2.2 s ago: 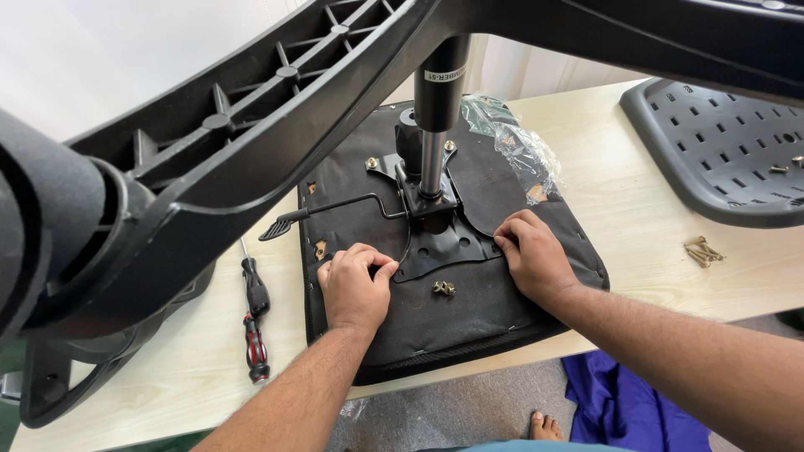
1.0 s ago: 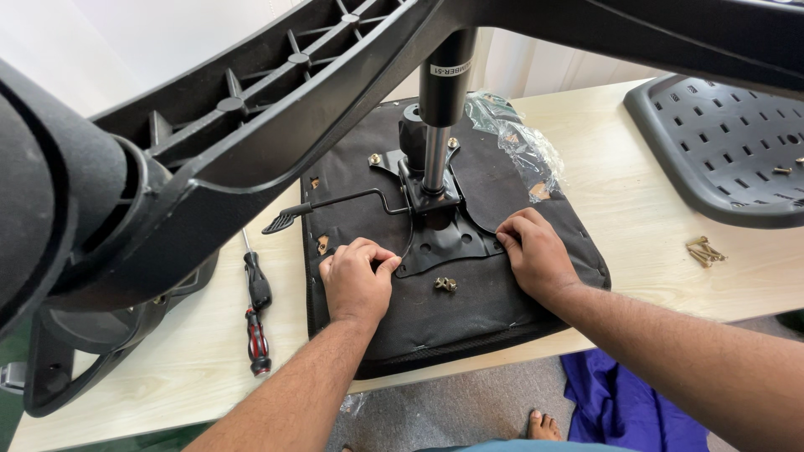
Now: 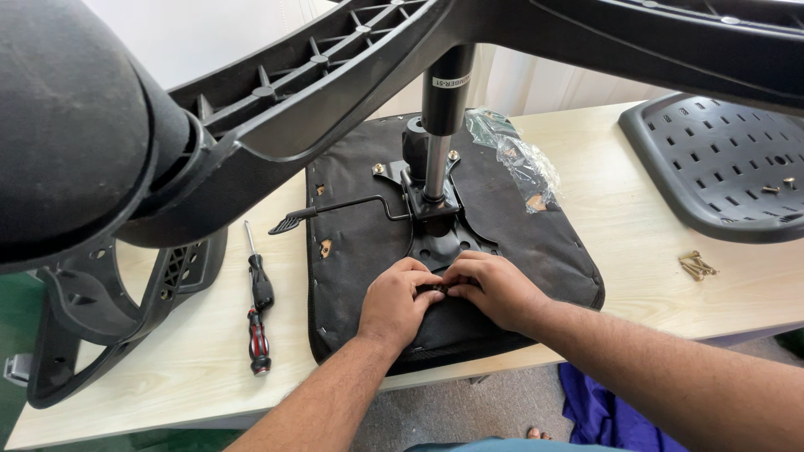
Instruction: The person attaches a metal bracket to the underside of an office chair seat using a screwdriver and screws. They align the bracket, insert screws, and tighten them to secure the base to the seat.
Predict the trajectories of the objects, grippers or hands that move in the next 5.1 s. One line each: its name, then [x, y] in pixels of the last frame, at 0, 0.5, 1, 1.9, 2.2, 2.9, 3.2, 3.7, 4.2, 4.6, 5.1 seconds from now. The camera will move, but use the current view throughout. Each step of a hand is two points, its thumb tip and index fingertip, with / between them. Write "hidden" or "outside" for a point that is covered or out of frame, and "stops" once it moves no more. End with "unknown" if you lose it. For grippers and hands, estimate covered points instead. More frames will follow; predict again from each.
short brass screw: [446, 281] [447, 275] [499, 240] [493, 251] stops
left hand: [443, 297]/[440, 281] [425, 297]/[415, 287] [387, 264]/[380, 275] [387, 272]/[377, 275] [392, 267]/[384, 273] [392, 265]/[391, 270] stops
right hand: [451, 292]/[446, 281] [453, 286]/[456, 279] [505, 235]/[499, 238] [498, 246]/[499, 251] [498, 246]/[501, 255] [495, 255]/[493, 251] [491, 254]/[493, 250] [496, 254]/[496, 252] [488, 253]/[493, 251] [489, 256]/[498, 254] [498, 260]/[497, 249]

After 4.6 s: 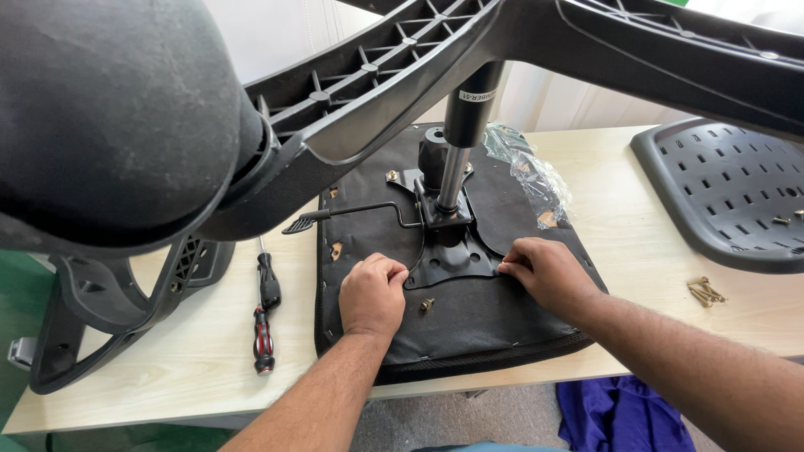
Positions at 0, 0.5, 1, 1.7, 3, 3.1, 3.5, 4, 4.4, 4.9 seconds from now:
short brass screw: [427, 304] [427, 304] [427, 304] [427, 304] hidden hidden [415, 273] [414, 275] stops
left hand: [404, 270]/[401, 278] [407, 270]/[404, 276] [406, 269]/[404, 275] [407, 266]/[405, 271] [392, 255]/[394, 263] [391, 255]/[393, 262] [386, 254]/[389, 256] unknown
right hand: [500, 267]/[509, 266] [509, 273]/[509, 261] [515, 251]/[508, 250] [502, 253]/[507, 257] [421, 313]/[426, 301] [426, 306]/[429, 300] [418, 266]/[418, 270] [413, 271]/[417, 276] stops

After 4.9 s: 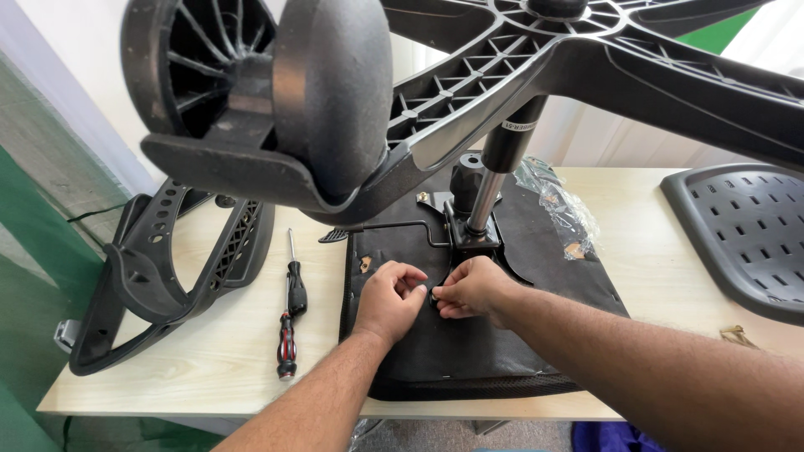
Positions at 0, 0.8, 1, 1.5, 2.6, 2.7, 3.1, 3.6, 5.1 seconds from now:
red and black screwdriver: [286, 336] [286, 336] [286, 336] [286, 336] [286, 336] [286, 336] [288, 333] [334, 285] [486, 261]
left hand: [422, 287]/[424, 281] [448, 297]/[440, 296] [448, 294]/[438, 297] [448, 298]/[438, 298] [316, 290]/[298, 280] [306, 299]/[283, 291] [300, 336]/[280, 340] [347, 290]/[331, 294] [419, 292]/[423, 297]
right hand: [436, 289]/[444, 294] [530, 267]/[528, 278] [531, 269]/[529, 280] [533, 272]/[531, 283] [514, 299]/[513, 305] [508, 303]/[508, 309] [499, 305]/[497, 310] [472, 303]/[474, 309] [521, 236]/[510, 240]

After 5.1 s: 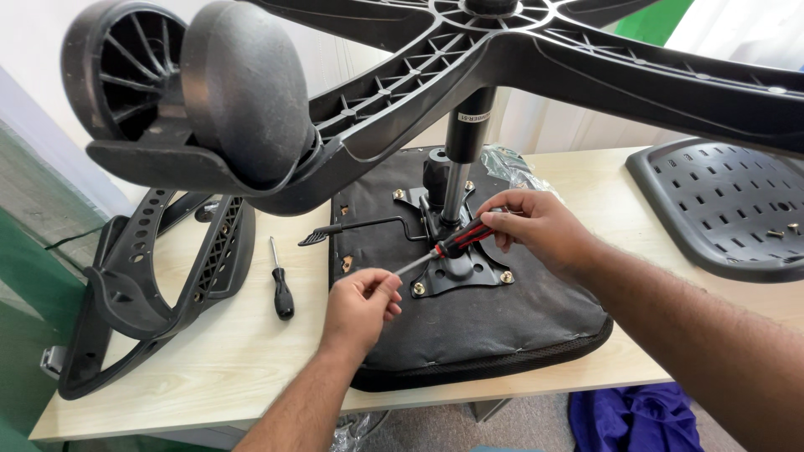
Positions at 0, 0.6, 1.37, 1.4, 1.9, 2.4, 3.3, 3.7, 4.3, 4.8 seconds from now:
red and black screwdriver: [455, 244] [453, 216] [414, 241] [413, 241] [385, 249] [387, 249] [384, 246] [390, 240] [382, 248] [409, 234]
left hand: [397, 279]/[402, 284] [424, 304]/[400, 282] [420, 291]/[412, 290] stops
right hand: [486, 217]/[478, 222] [465, 183]/[461, 194] [406, 234]/[413, 224] [405, 234]/[413, 223] [380, 229]/[361, 213] [375, 252]/[368, 223] [369, 229]/[354, 215] [369, 221]/[367, 202] [351, 247]/[356, 218] [400, 206]/[405, 195]

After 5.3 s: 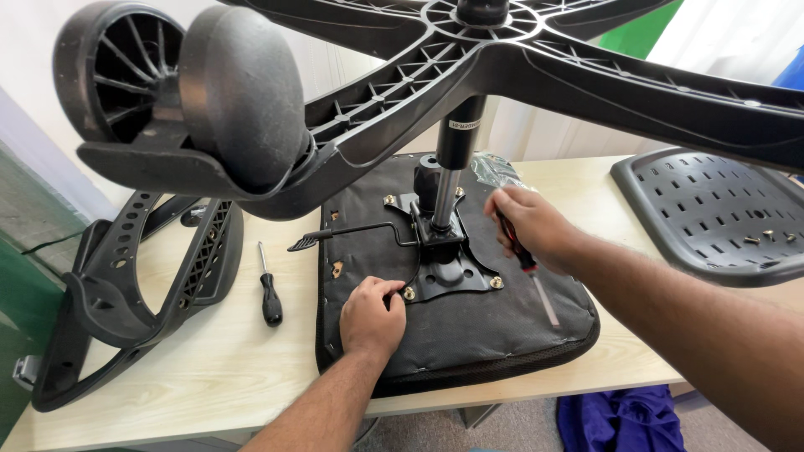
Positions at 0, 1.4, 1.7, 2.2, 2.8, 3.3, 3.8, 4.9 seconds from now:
red and black screwdriver: [523, 255] [507, 255] [507, 254] [501, 258] [501, 259] [502, 260] [502, 260] [409, 234]
right hand: [495, 197]/[488, 217] [489, 270]/[494, 268] [491, 272]/[496, 268] [489, 265]/[490, 263] [490, 265]/[492, 265] [490, 267]/[494, 266] [489, 268]/[496, 267] [403, 224]/[398, 208]

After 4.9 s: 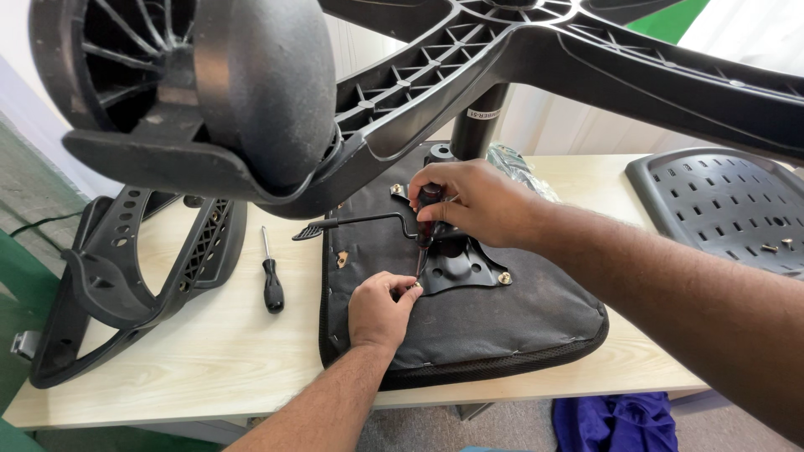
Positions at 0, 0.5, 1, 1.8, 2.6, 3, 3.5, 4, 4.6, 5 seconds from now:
red and black screwdriver: [425, 231] [421, 234] [407, 243] [403, 250] [401, 253] [405, 260] [408, 254] [405, 254] [405, 250] [403, 241]
left hand: [418, 290]/[414, 285] [418, 289]/[414, 285] [418, 291]/[414, 286] [417, 291]/[411, 288] [418, 296]/[409, 280] [418, 300]/[406, 280] [419, 300]/[407, 280] [414, 300]/[405, 279] [432, 261]/[405, 248] [417, 253]/[412, 242]
right hand: [418, 220]/[414, 202] [415, 224]/[409, 210] [398, 225]/[379, 209] [373, 234]/[367, 229] [376, 255]/[395, 233] [377, 243]/[404, 219] [382, 252]/[406, 224] [390, 255]/[403, 242] [389, 236]/[412, 226] [393, 240]/[391, 227]

